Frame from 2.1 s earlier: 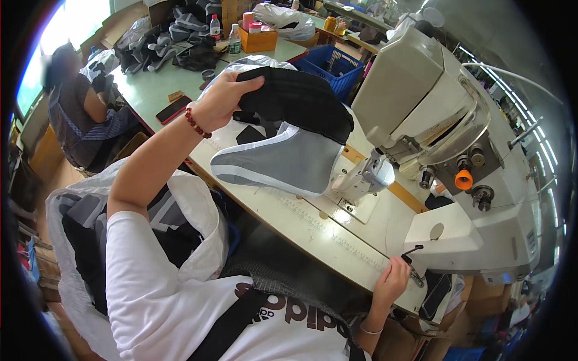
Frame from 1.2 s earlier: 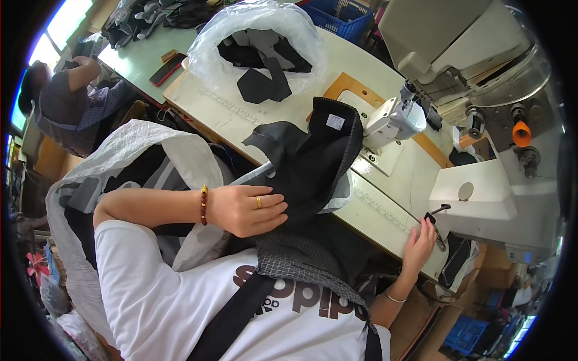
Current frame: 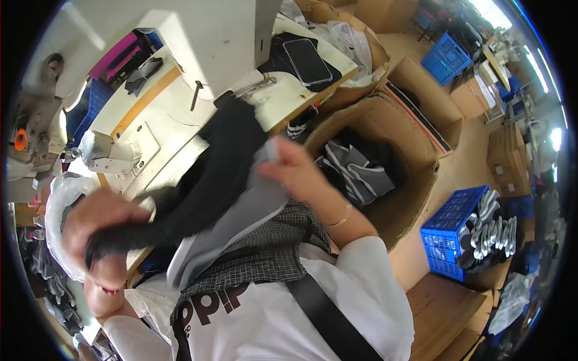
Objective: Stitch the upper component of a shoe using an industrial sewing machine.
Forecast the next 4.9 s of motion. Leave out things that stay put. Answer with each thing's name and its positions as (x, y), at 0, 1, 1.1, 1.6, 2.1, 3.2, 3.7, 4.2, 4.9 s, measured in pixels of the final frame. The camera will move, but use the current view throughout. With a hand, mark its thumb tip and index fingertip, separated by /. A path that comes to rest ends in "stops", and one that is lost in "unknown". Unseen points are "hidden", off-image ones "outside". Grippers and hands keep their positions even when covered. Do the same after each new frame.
black and grey shoe upper: (217, 194) (334, 206) (334, 206) (326, 196) hidden hidden hidden hidden (322, 207)
black and grey shoe upper: hidden hidden hidden hidden hidden (179, 341) (106, 337) (127, 225) (149, 202)
left hand: (119, 240)/(122, 215) (103, 349)/(177, 254) (104, 351)/(182, 256) (103, 355)/(215, 250) (129, 305)/(121, 282) (187, 355)/(176, 350) outside (113, 237)/(101, 231) (121, 200)/(111, 189)
right hand: (256, 170)/(255, 156) (359, 231)/(359, 231) (358, 229)/(358, 229) (334, 223)/(330, 220) (313, 190)/(314, 189) (121, 355)/(169, 327) (87, 307)/(130, 293) (205, 139)/(209, 129) (306, 179)/(310, 180)

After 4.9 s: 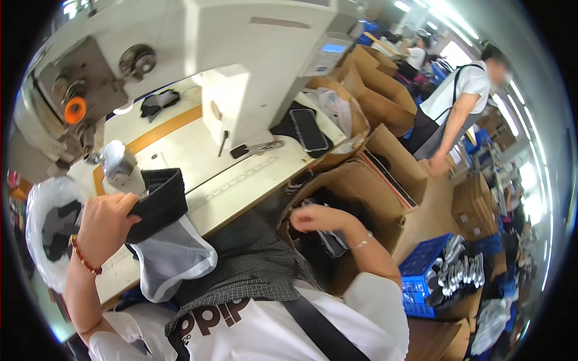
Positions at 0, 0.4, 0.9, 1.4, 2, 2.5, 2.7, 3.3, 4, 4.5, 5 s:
black and grey shoe upper: (167, 230) (176, 232) (178, 201) (182, 198) (215, 203) (199, 205) (178, 180) (173, 191) (170, 189) (162, 201) (153, 195)
left hand: (135, 221)/(129, 208) (141, 217)/(140, 199) (149, 212)/(147, 179) (139, 218)/(121, 184) (155, 218)/(160, 199) (156, 174)/(159, 158) (149, 178)/(154, 169) (145, 188)/(147, 184) (150, 178)/(148, 153) (138, 193)/(133, 167) (104, 240)/(100, 230)
right hand: (299, 228)/(302, 229) (384, 292)/(388, 292) (213, 223)/(211, 159) (215, 173)/(208, 152) (240, 147)/(223, 145) (242, 202)/(234, 201) (221, 191)/(196, 193) (159, 154)/(159, 154) (160, 136)/(152, 122) (157, 154)/(138, 157) (143, 149)/(121, 156)

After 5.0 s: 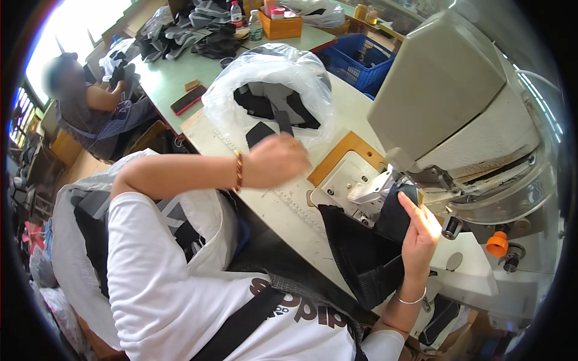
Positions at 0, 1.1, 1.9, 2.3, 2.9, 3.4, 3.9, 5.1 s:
black and grey shoe upper: (375, 242) (372, 245) (360, 256) (367, 260) (370, 255) (368, 254) (367, 253) (363, 253)
dark grey curved fabric piece: (265, 134) (321, 164) (363, 221) (364, 231) (362, 225) (361, 223) (360, 221) (353, 215)
left hand: (294, 172)/(302, 164) (314, 157)/(331, 159) (373, 200)/(381, 202) (373, 203)/(375, 204) (369, 199)/(373, 202) (367, 197)/(375, 199) (366, 194)/(374, 195) (361, 186)/(367, 191)
right hand: (413, 212)/(403, 193) (409, 209)/(398, 192) (394, 231)/(392, 212) (396, 229)/(394, 210) (396, 226)/(393, 205) (390, 227)/(391, 203) (389, 228)/(391, 204) (387, 223)/(386, 209)

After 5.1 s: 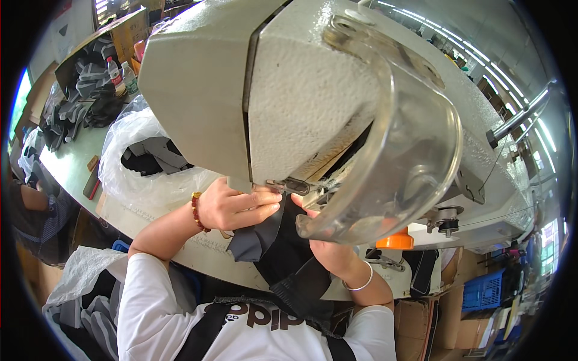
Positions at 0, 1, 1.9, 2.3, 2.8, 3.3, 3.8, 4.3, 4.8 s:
black and grey shoe upper: (294, 262) (292, 261) (289, 259) (294, 252) (287, 251) (274, 264) (269, 257) (293, 246) (290, 247)
dark grey curved fabric piece: (257, 236) (261, 238) (259, 237) (262, 231) (254, 231) (224, 217) (226, 249) (247, 269) (210, 250)
left hand: (257, 202)/(265, 205) (264, 211)/(282, 205) (262, 209)/(281, 203) (264, 205)/(282, 198) (259, 208)/(275, 200) (240, 209)/(253, 232) (210, 230)/(221, 218) (247, 231)/(266, 223) (244, 224)/(252, 217)
right hand: (305, 221)/(298, 209) (321, 215)/(306, 197) (319, 218)/(306, 201) (321, 208)/(308, 196) (315, 215)/(311, 198) (263, 245)/(268, 198) (259, 244)/(258, 234) (287, 238)/(312, 220) (305, 221)/(303, 213)

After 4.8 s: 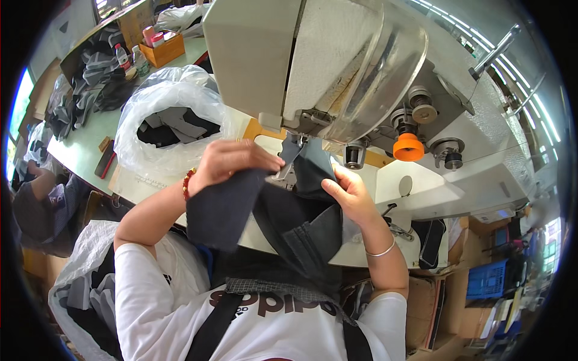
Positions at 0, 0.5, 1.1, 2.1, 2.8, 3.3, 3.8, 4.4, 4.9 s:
black and grey shoe upper: (305, 208) (313, 214) (312, 218) (308, 219) (309, 213) (297, 208) (316, 216) (323, 209) (326, 201)
dark grey curved fabric piece: (230, 203) (287, 212) (245, 220) (273, 223) (272, 213) (239, 171) (274, 214) (278, 205) (283, 197)
left hand: (264, 177)/(272, 170) (280, 204)/(288, 199) (260, 196)/(262, 186) (274, 201)/(277, 194) (278, 190)/(281, 181) (266, 159)/(276, 153) (275, 189)/(284, 179) (279, 178)/(290, 168) (279, 171)/(291, 161)
right hand: (319, 181)/(317, 175) (324, 183)/(320, 169) (337, 178)/(329, 162) (335, 181)/(338, 171) (340, 179)/(339, 178) (330, 177)/(335, 170) (338, 181)/(331, 175) (338, 178)/(341, 168) (347, 159)/(347, 153)

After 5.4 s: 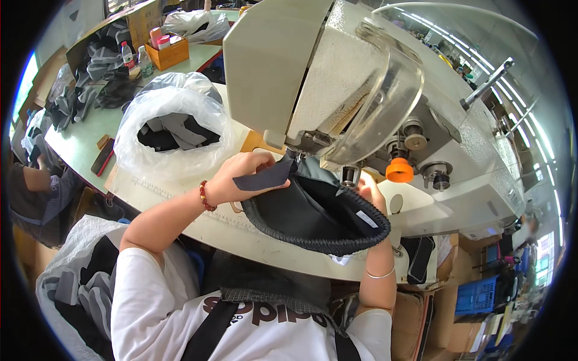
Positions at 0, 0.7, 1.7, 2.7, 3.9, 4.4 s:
black and grey shoe upper: (316, 212) (327, 213) (340, 203) (355, 202) (351, 208) (353, 207)
dark grey curved fabric piece: (266, 176) (285, 187) (307, 184) (308, 196) (270, 205) (276, 209)
left hand: (286, 185)/(268, 175) (274, 186)/(268, 178) (288, 183)/(286, 161) (293, 189)/(306, 178) (270, 200)/(279, 187) (269, 210)/(282, 194)
right hand: (360, 186)/(348, 176) (354, 195)/(361, 177) (319, 226)/(323, 211) (314, 209)/(310, 180) (302, 222)/(307, 215) (303, 223)/(306, 209)

